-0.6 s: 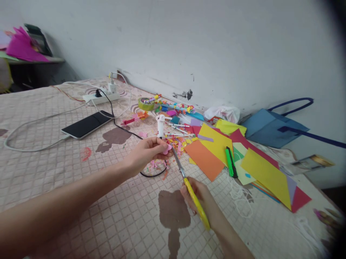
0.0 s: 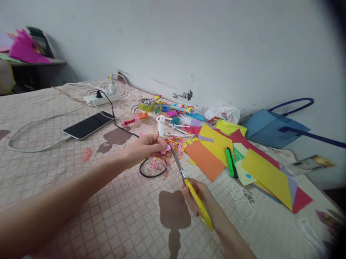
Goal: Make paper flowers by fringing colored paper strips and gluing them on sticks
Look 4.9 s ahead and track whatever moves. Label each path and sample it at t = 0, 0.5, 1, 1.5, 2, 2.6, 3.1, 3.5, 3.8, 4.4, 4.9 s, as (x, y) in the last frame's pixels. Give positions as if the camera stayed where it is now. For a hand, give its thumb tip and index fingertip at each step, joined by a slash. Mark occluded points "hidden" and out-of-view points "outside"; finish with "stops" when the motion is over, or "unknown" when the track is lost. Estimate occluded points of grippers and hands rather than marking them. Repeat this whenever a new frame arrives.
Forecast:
yellow and red handled scissors: (188, 183) (188, 186) (188, 185) (193, 178) (198, 174) (201, 172) (190, 180) stops
small pink paper piece: (165, 149) (166, 150) (165, 150) (170, 154) (175, 161) (180, 179) (173, 153) (171, 149) stops
left hand: (170, 147)/(166, 150) (169, 149)/(165, 151) (170, 148)/(165, 151) (174, 153)/(169, 155) (177, 162)/(172, 164) (187, 182)/(178, 181) (174, 153)/(169, 156) (173, 148)/(167, 152) stops
right hand: (179, 187)/(186, 196) (177, 190)/(186, 197) (177, 189)/(186, 196) (189, 181)/(188, 191) (186, 178)/(188, 184) (184, 178)/(188, 178) (182, 181)/(186, 191) (179, 186)/(186, 195) (180, 187)/(188, 196) (179, 188)/(188, 196) (181, 185)/(188, 195)

